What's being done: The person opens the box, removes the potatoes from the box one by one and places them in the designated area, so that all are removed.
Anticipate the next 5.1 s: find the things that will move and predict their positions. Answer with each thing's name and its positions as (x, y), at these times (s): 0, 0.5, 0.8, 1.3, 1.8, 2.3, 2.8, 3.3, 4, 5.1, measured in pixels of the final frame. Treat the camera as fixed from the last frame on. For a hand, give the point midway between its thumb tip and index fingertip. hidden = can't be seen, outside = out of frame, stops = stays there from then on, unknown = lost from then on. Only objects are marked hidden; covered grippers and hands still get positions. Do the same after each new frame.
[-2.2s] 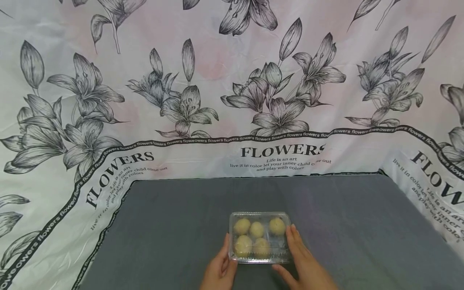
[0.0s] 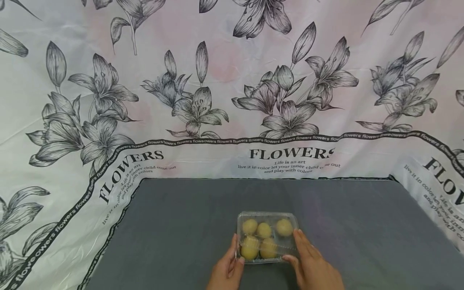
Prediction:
right hand: (291, 243) (293, 235) (295, 233) (298, 224) (303, 216) (304, 207) (304, 201) (300, 196) (296, 195) (294, 198)

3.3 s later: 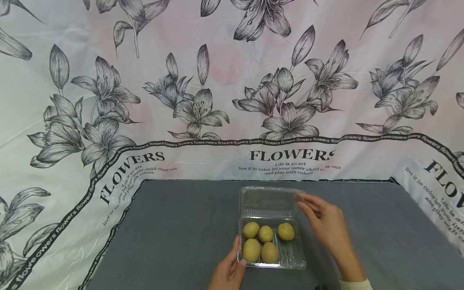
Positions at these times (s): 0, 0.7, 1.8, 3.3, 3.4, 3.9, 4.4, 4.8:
right hand: (301, 198) (296, 197) (294, 200) (293, 204) (293, 204) (293, 205) (294, 202) (284, 216)

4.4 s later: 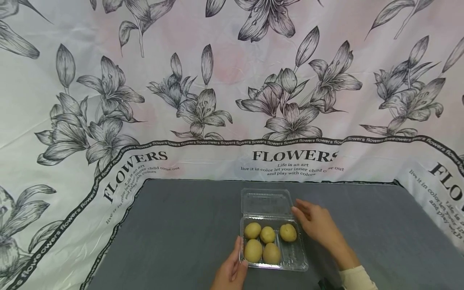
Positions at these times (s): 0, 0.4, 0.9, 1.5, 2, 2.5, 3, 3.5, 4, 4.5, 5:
right hand: (296, 203) (287, 217) (286, 234) (286, 237) (287, 239) (287, 239) (286, 239) (287, 240) (287, 240) (285, 239) (287, 232)

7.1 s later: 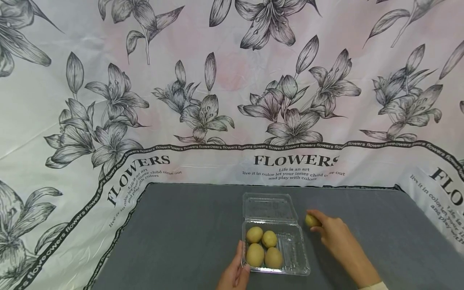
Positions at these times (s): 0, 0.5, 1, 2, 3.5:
round yellow potato: (312, 220) (312, 223) (311, 223) (307, 231) (307, 231)
right hand: (311, 219) (311, 221) (310, 223) (312, 225) (289, 238)

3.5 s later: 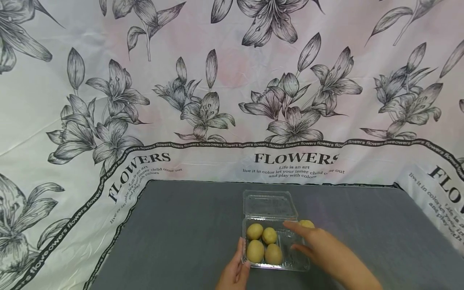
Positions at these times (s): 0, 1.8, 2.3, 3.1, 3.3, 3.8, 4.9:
oval brownish-yellow potato: (273, 255) (273, 255) (274, 255) (274, 255) (274, 254) (276, 250) (289, 234)
right hand: (289, 236) (273, 260) (275, 256) (277, 257) (278, 256) (283, 248) (298, 233)

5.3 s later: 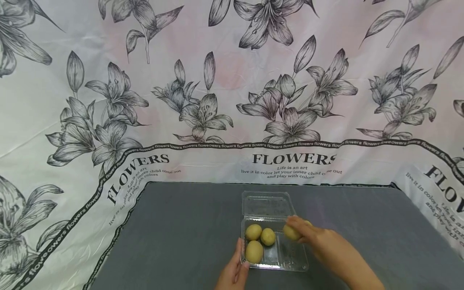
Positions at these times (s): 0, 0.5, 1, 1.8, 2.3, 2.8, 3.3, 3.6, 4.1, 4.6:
oval brownish-yellow potato: (293, 230) (300, 225) (308, 221) (319, 221) (324, 223) (325, 225) (324, 226) stops
right hand: (296, 230) (303, 224) (312, 222) (321, 221) (325, 223) (327, 226) (326, 226) stops

